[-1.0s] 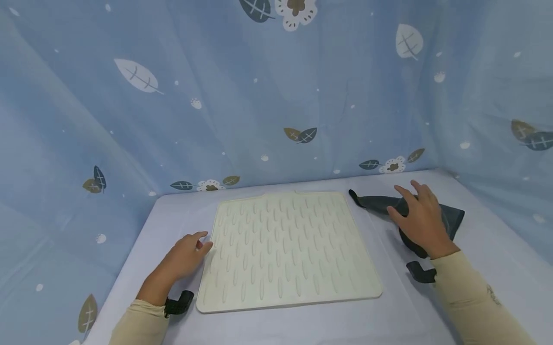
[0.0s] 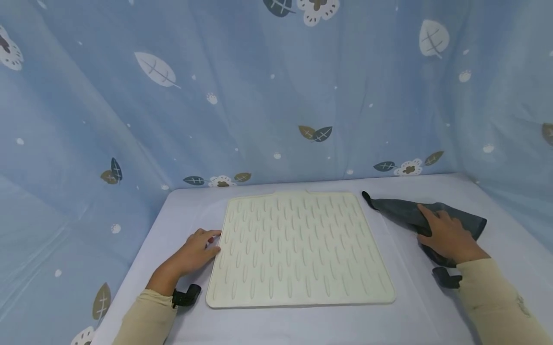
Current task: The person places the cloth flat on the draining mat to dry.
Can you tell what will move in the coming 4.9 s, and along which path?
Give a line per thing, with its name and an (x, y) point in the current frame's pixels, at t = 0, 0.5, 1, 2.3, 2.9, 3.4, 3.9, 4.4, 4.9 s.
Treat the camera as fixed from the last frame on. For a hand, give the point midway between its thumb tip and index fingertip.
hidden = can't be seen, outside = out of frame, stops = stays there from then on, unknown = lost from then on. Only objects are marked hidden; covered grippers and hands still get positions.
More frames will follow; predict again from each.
dark gray cloth with red underside: (432, 218) (426, 218) (417, 207) (376, 207) (333, 207) (314, 211) (304, 215) (293, 218) (290, 223)
right hand: (422, 222) (424, 221) (423, 207) (388, 206) (348, 203) (329, 207) (318, 211) (307, 215) (302, 224)

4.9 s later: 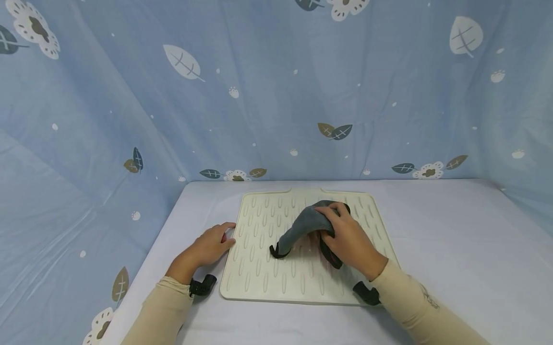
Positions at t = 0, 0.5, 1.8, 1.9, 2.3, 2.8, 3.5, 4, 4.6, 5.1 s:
dark gray cloth with red underside: (314, 220) (314, 224) (321, 229) (321, 230) (322, 230) (322, 230) (320, 230) (319, 230) (316, 228) (315, 225)
left hand: (232, 235) (232, 234) (232, 234) (232, 234) (251, 230) (274, 252) (277, 260) (274, 260) (253, 245) (247, 240)
right hand: (318, 223) (315, 232) (334, 234) (336, 235) (338, 247) (335, 258) (331, 273) (335, 269) (350, 251) (358, 234)

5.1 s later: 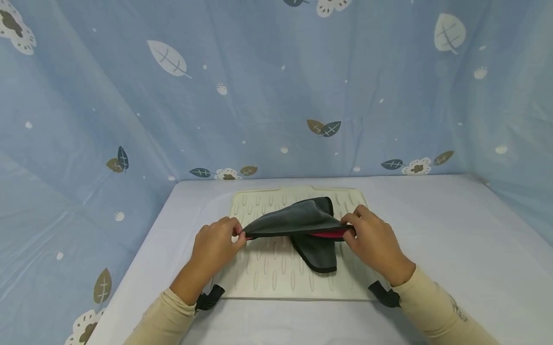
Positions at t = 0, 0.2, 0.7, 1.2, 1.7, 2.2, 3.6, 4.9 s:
dark gray cloth with red underside: (304, 221) (304, 219) (302, 215) (302, 212) (299, 214) (292, 233) (296, 241) (297, 245)
left hand: (236, 239) (235, 238) (227, 233) (224, 229) (221, 232) (219, 247) (232, 234) (242, 253)
right hand: (347, 229) (350, 223) (350, 217) (345, 211) (343, 215) (328, 254) (331, 251) (329, 240)

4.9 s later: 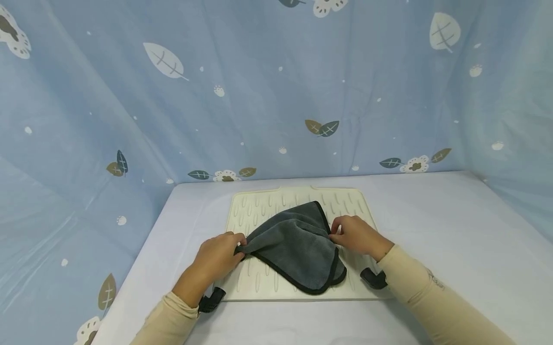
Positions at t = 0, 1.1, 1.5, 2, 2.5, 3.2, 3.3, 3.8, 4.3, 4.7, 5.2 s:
dark gray cloth with red underside: (298, 245) (300, 242) (299, 243) (299, 243) (303, 238) (305, 237) (304, 238) (306, 238) (306, 239) (307, 240) (312, 241)
left hand: (243, 255) (242, 255) (242, 255) (241, 255) (242, 255) (251, 240) (257, 231) (281, 206) (285, 213) (289, 218) (294, 218)
right hand: (330, 239) (344, 211) (337, 224) (340, 245) (351, 216) (350, 221) stops

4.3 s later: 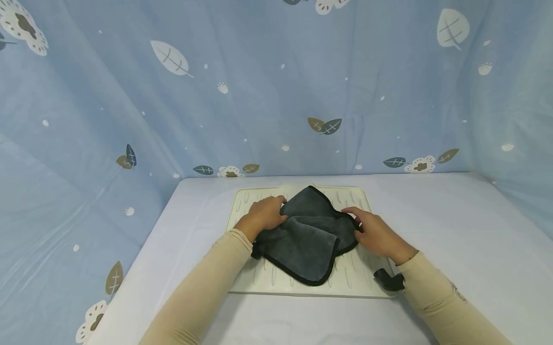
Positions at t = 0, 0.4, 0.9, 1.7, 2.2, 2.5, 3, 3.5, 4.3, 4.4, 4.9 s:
left hand: (286, 210) (289, 215) (294, 215) (296, 232) (295, 238) (291, 235) (277, 223) (279, 218) (278, 213) (277, 211) (271, 202)
right hand: (349, 221) (348, 221) (348, 221) (347, 220) (350, 218) (351, 214) (354, 209) (352, 216) (353, 213) (354, 211) (360, 203)

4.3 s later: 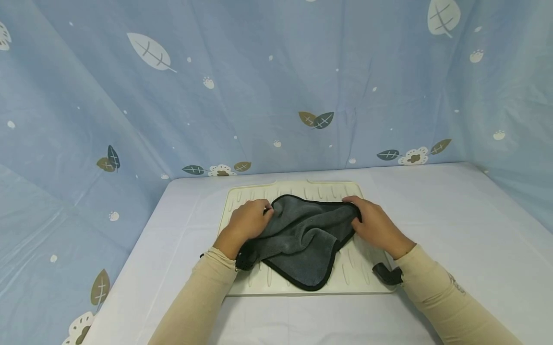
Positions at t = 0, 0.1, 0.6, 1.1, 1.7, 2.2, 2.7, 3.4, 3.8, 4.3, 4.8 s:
dark gray cloth with red underside: (303, 237) (303, 237) (299, 233) (301, 236) (298, 231) (294, 226) (289, 228) (291, 228) (289, 229) (289, 228) (289, 233)
left hand: (271, 212) (270, 209) (264, 200) (271, 210) (263, 200) (253, 198) (250, 204) (258, 238) (241, 263) (235, 261) (241, 282)
right hand: (348, 209) (349, 206) (354, 199) (342, 212) (350, 193) (343, 188) (334, 195) (306, 260) (307, 281) (334, 273) (352, 278)

